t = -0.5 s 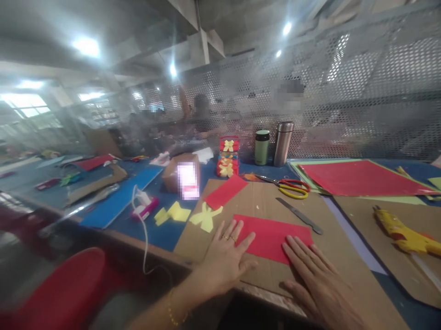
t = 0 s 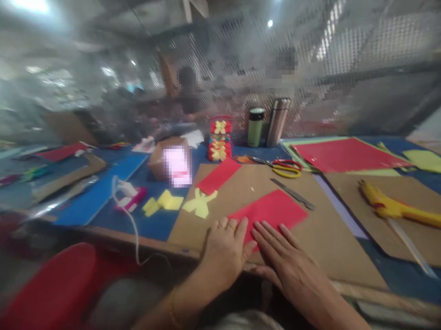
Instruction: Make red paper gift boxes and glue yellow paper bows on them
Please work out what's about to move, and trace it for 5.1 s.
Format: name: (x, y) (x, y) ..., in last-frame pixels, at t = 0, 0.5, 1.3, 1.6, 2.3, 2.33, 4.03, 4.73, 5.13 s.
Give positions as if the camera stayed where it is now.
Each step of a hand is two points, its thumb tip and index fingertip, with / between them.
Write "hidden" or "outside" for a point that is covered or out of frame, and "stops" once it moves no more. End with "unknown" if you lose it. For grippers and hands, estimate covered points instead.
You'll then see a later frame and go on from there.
creased red paper sheet: (265, 216) (275, 221) (275, 227) (275, 225) (277, 227) (277, 227) (264, 233) stops
left hand: (254, 243)/(246, 221) (268, 251)/(269, 227) (275, 275)/(268, 240) (271, 266)/(267, 241) (248, 239)/(264, 217) (247, 239)/(263, 219) (237, 267)/(251, 240) (233, 246)/(252, 243) (233, 246)/(252, 243)
right hand: (253, 267)/(249, 232) (281, 267)/(277, 235) (278, 284)/(276, 237) (281, 268)/(275, 236) (271, 286)/(275, 237) (271, 286)/(274, 237) unknown

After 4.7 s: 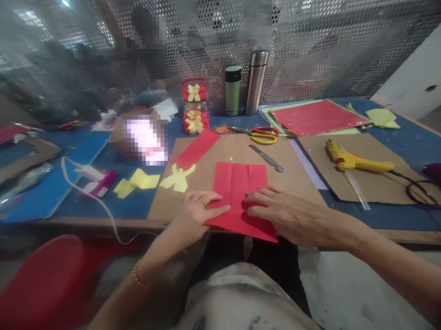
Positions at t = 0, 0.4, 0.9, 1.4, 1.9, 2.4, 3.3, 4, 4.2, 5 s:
creased red paper sheet: (241, 199) (241, 199) (249, 198) (253, 197) (250, 184) (247, 180) stops
left hand: (213, 215)/(230, 209) (212, 215)/(229, 210) (212, 216)/(228, 210) (209, 211)/(227, 203) (215, 188)/(208, 200) (216, 178)/(210, 182) stops
right hand: (270, 220)/(245, 220) (267, 221)/(249, 230) (283, 216)/(278, 220) (284, 221)/(267, 201) (279, 191)/(279, 197) (277, 182)/(270, 174) (275, 179)/(270, 179) stops

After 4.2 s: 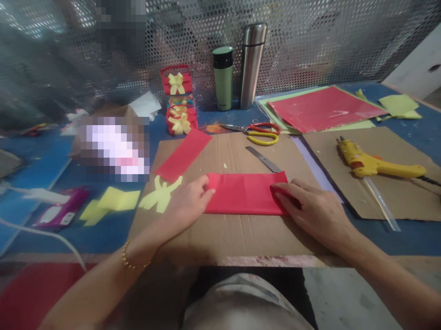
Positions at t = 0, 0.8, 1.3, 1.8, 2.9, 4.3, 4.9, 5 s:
left hand: (208, 191)/(206, 195) (207, 191)/(202, 196) (207, 191)/(202, 195) (207, 190)/(202, 195) (208, 190)/(203, 177) (224, 196)/(234, 185) (226, 198)/(245, 195) (225, 197)/(245, 195)
right hand: (278, 193)/(272, 190) (280, 194)/(272, 190) (282, 195)/(276, 197) (280, 194)/(274, 195) (280, 194)/(274, 195) (278, 204)/(258, 193) (262, 239)/(250, 220) (262, 243)/(253, 223)

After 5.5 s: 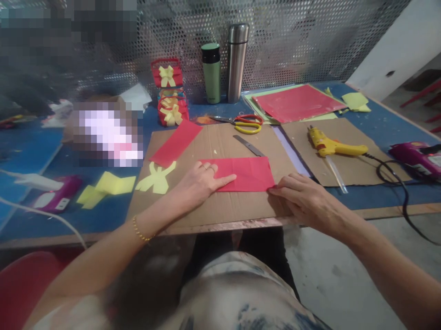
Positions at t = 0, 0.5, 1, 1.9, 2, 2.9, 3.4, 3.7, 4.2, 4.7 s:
left hand: (213, 177)/(232, 176) (215, 178)/(234, 175) (231, 182)/(227, 184) (202, 187)/(195, 194) (195, 188)/(188, 195) (231, 203)/(236, 190) (230, 202)/(237, 190) (230, 202)/(237, 190) (197, 203)/(201, 194) (230, 193)/(228, 200)
right hand: (282, 194)/(269, 197) (247, 180)/(231, 178) (245, 183)/(234, 178) (248, 181)/(234, 177) (248, 181)/(233, 177) (247, 195)/(240, 189) (283, 199)/(272, 201) (253, 199)/(248, 197) stops

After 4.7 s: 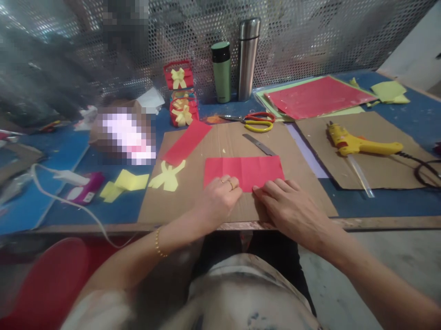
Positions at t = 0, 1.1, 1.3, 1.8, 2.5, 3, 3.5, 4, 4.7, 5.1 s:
left hand: (238, 193)/(236, 199) (214, 191)/(205, 194) (202, 193)/(193, 195) (235, 186)/(233, 189) (228, 185)/(230, 189) (228, 185)/(228, 190) (242, 192)/(240, 189) (229, 190)/(228, 191) (233, 194)/(231, 198) (233, 194)/(232, 198)
right hand: (261, 201)/(258, 200) (263, 202)/(257, 198) (264, 201)/(261, 200) (254, 187)/(260, 192) (250, 192)/(263, 196) (300, 183)/(311, 193) (272, 191)/(270, 193) (274, 194)/(273, 197) (263, 201)/(260, 200) (261, 197)/(258, 199)

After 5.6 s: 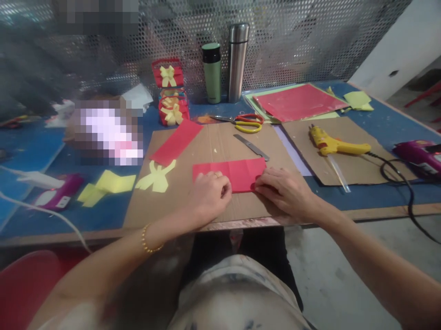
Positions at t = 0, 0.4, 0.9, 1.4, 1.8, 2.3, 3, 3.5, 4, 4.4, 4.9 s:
left hand: (229, 189)/(225, 197) (233, 187)/(225, 194) (232, 187)/(223, 193) (232, 187)/(222, 193) (234, 187)/(225, 192) (235, 185)/(249, 189) (235, 186)/(250, 188) (232, 187)/(238, 176) (224, 187)/(229, 180) (224, 188)/(227, 173) (212, 188)/(215, 172)
right hand: (256, 186)/(256, 192) (255, 184)/(258, 189) (258, 183)/(263, 186) (261, 183)/(263, 185) (262, 182)/(270, 184) (264, 181)/(272, 183) (260, 195)/(261, 198) (256, 205)/(250, 194) (255, 210)/(250, 194) stops

